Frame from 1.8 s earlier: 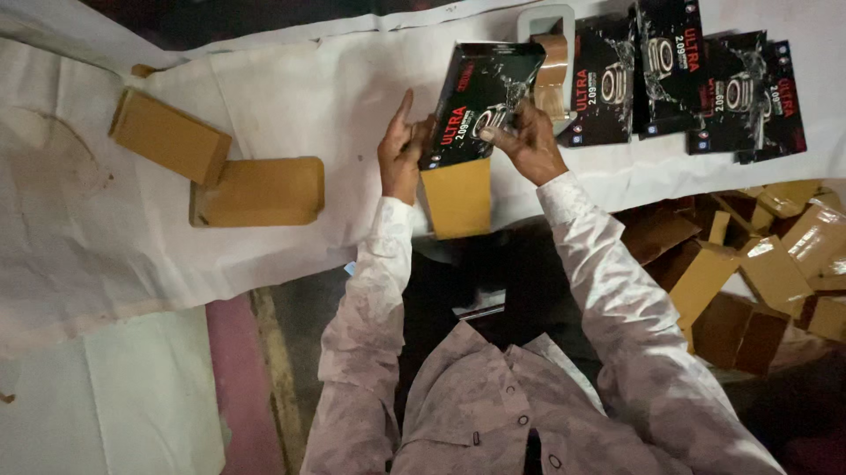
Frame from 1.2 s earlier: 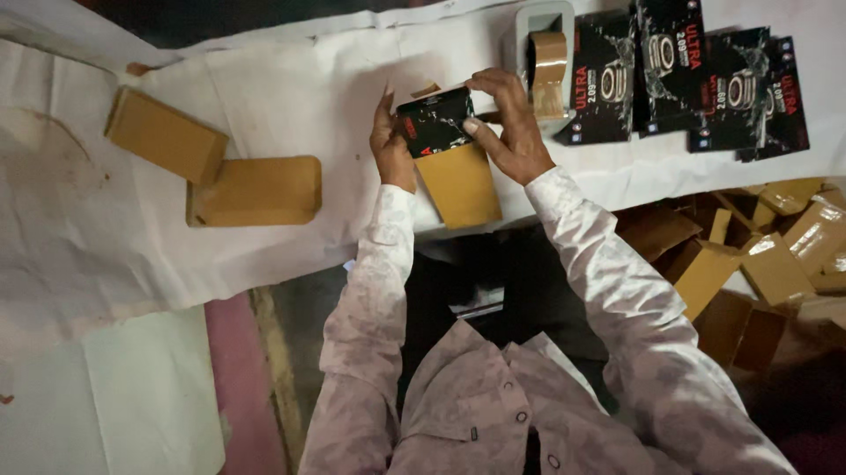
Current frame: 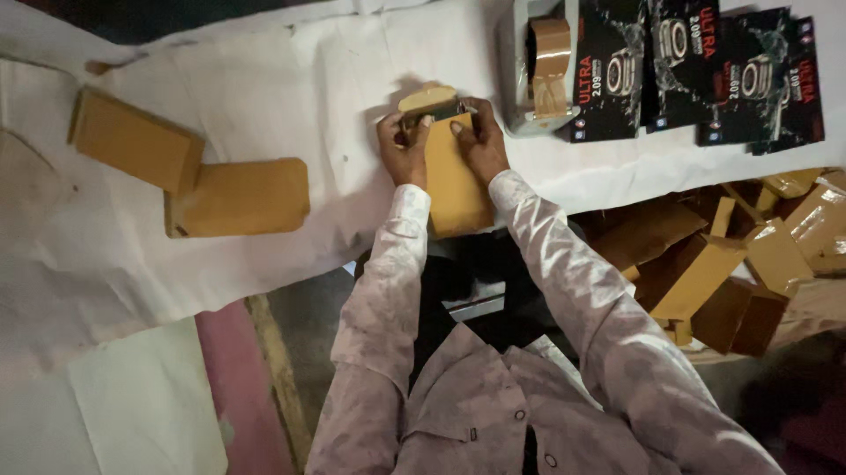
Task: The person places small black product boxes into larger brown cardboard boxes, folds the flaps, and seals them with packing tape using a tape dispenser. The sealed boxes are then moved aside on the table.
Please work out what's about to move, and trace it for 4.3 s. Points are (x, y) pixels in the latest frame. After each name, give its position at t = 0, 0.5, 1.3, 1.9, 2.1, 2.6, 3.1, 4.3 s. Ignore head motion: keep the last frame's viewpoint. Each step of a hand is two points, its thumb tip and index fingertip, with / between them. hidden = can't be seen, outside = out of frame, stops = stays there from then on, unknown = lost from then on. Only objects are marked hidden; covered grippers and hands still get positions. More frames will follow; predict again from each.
black ULTRA product box: (435, 112) (436, 121) (455, 123) (433, 109) (433, 110) hidden hidden hidden
left hand: (428, 120)/(406, 116) (440, 123)/(417, 118) (448, 220)/(399, 169) (454, 155)/(407, 137) (439, 119)/(408, 101) (439, 125)/(421, 121) (441, 107)/(429, 102) (493, 188)/(445, 125)
right hand: (455, 124)/(462, 99) (450, 129)/(454, 112) (480, 122)/(474, 126) (457, 125)/(462, 94) (460, 119)/(460, 111) (448, 126)/(455, 119) (446, 121)/(473, 88) (442, 118)/(450, 65)

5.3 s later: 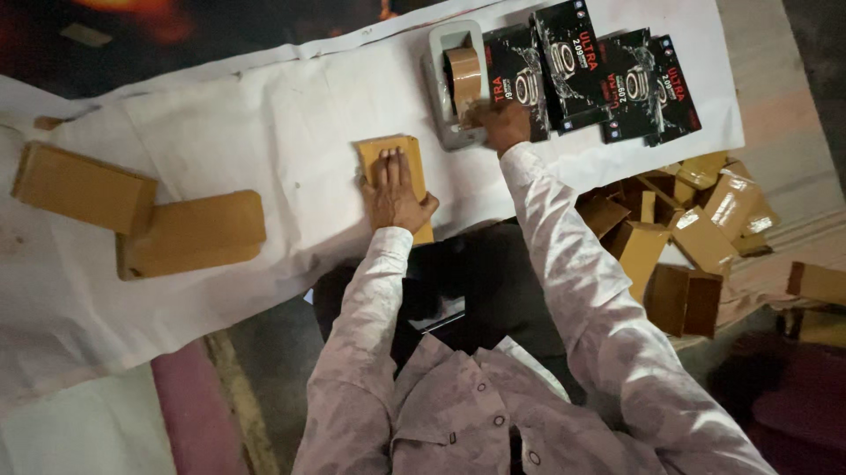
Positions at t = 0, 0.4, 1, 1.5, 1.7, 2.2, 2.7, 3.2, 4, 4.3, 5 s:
brown cardboard box: (399, 186) (401, 182) (400, 182) (397, 180) (401, 174) (391, 165) (409, 171) (412, 170) (409, 172) (410, 171) (399, 174)
strip of brown packing tape: hidden hidden hidden (477, 145) (479, 140) (418, 139) hidden hidden hidden hidden hidden
left hand: (431, 197)/(400, 149) (434, 181)/(392, 133) (428, 165)/(398, 134) (427, 162)/(393, 127) (433, 167)/(394, 128) (433, 186)/(393, 138) (433, 187)/(407, 155) (421, 173)/(398, 152) (428, 178)/(393, 139) (419, 174)/(401, 142) (422, 168)/(385, 139)
right hand: (476, 108)/(485, 111) (479, 106)/(487, 118) (488, 128)/(492, 124) (484, 140)/(488, 152) (487, 134)/(489, 143) (428, 138)/(429, 144) (420, 117)/(434, 124) (429, 116)/(446, 121) (422, 121)/(436, 126) (420, 124)/(431, 123) (381, 168)/(385, 126)

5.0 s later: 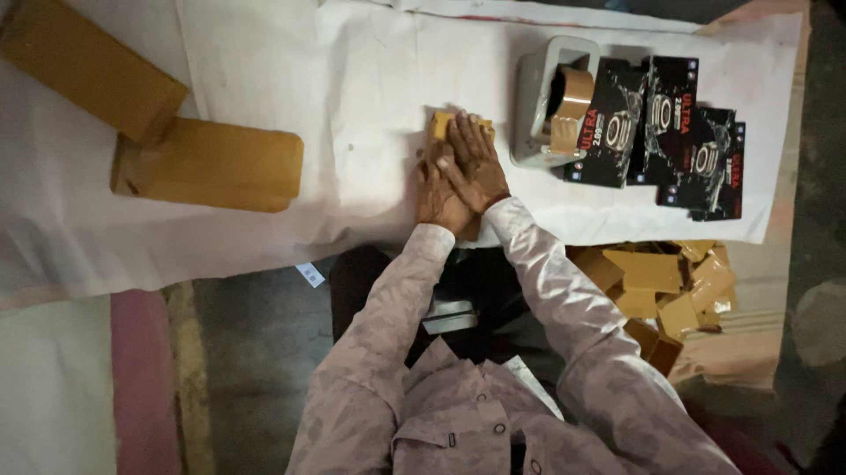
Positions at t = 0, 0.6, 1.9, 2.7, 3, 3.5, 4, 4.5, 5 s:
brown cardboard box: (457, 172) (460, 178) (442, 178) (443, 165) (455, 184) (456, 195) (456, 194) (457, 199) (457, 202)
strip of brown packing tape: hidden hidden (537, 170) (511, 196) (515, 176) (504, 187) (471, 148) hidden hidden
left hand: (484, 173)/(457, 132) (477, 191)/(465, 145) (520, 164)/(456, 136) (518, 163)/(454, 128) (492, 204)/(458, 130) (486, 191)/(463, 128) (483, 193)/(453, 126) (492, 205)/(462, 132) (486, 201)/(467, 148)
right hand: (442, 160)/(457, 118) (456, 203)/(477, 165) (544, 168)/(545, 178) (520, 214)/(519, 228) (526, 177)/(525, 193) (509, 186)/(507, 199) (478, 148)/(474, 157) (473, 148)/(498, 158) (476, 150)/(476, 168)

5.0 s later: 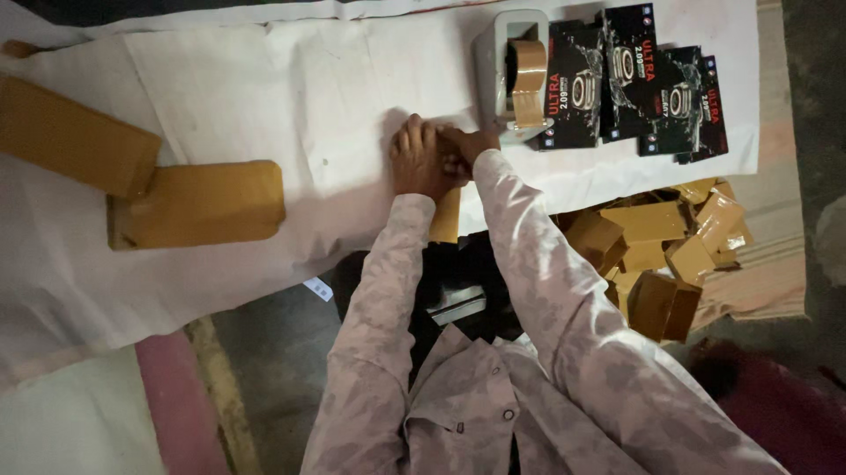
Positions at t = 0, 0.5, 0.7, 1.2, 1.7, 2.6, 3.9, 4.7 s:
brown cardboard box: (435, 182) (426, 183) (423, 186) (426, 180) (425, 194) (407, 166) (395, 164) (398, 168)
left hand: (461, 175)/(430, 126) (465, 175)/(426, 121) (461, 179)/(425, 125) (463, 178)/(421, 124) (440, 160)/(425, 136) (379, 162)/(343, 142) (380, 189)/(321, 158) (364, 180)/(357, 161)
right hand: (444, 127)/(449, 145) (468, 169)/(466, 193) (463, 148)/(464, 144) (437, 134)/(442, 130) (435, 167)/(440, 135) (443, 153)/(448, 126) (442, 162)/(437, 120) (425, 160)/(412, 133)

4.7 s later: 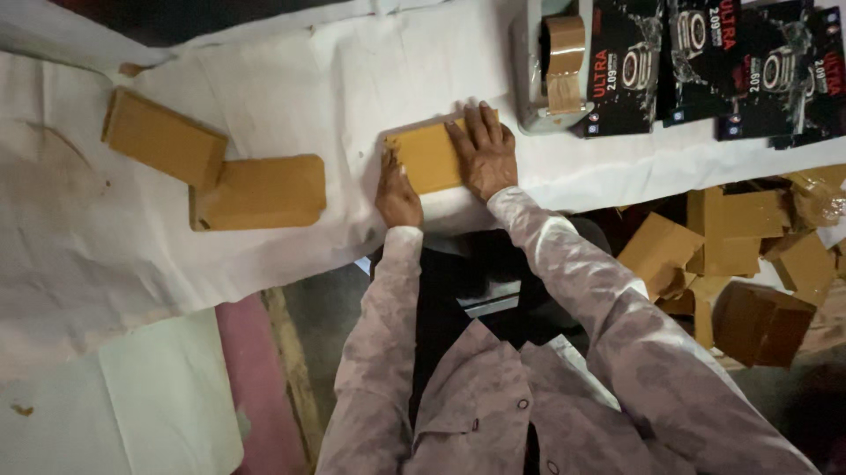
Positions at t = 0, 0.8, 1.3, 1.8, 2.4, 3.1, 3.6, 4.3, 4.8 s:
brown cardboard box: (438, 156) (448, 151) (451, 152) (443, 138) (438, 136) stops
left hand: (403, 168)/(398, 149) (447, 185)/(408, 152) (450, 184)/(415, 149) (440, 175)/(413, 146) (433, 177)/(408, 150) stops
right hand: (466, 147)/(453, 120) (403, 139)/(442, 114) (420, 145)/(430, 125) (580, 88)/(593, 84) (549, 75)/(552, 83) (563, 105)/(564, 105) (550, 119)/(550, 128) (549, 121)/(547, 129) (557, 130)/(561, 139)

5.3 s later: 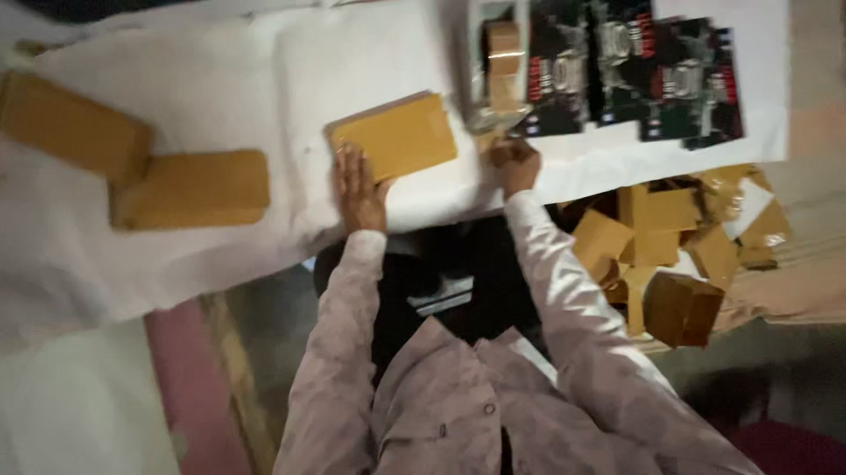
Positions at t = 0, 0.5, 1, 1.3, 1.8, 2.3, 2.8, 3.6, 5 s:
strip of brown packing tape: (490, 145) (361, 143) (373, 127) (373, 128) (370, 127) hidden hidden hidden hidden
left hand: (391, 178)/(362, 147) (364, 160)/(350, 149) (381, 171)/(362, 144) (381, 168)/(372, 146) (381, 173)/(373, 148) (377, 180)/(374, 149) (379, 172)/(361, 142) (359, 161)/(344, 137) (317, 145)/(321, 126)
right hand: (498, 133)/(497, 134) (372, 141)/(377, 148) (385, 125)/(402, 136) (400, 157)/(400, 143) (393, 126)/(402, 126) (396, 121)/(424, 109) (359, 169)/(362, 127) (395, 192)/(378, 160) (411, 128)/(424, 95)

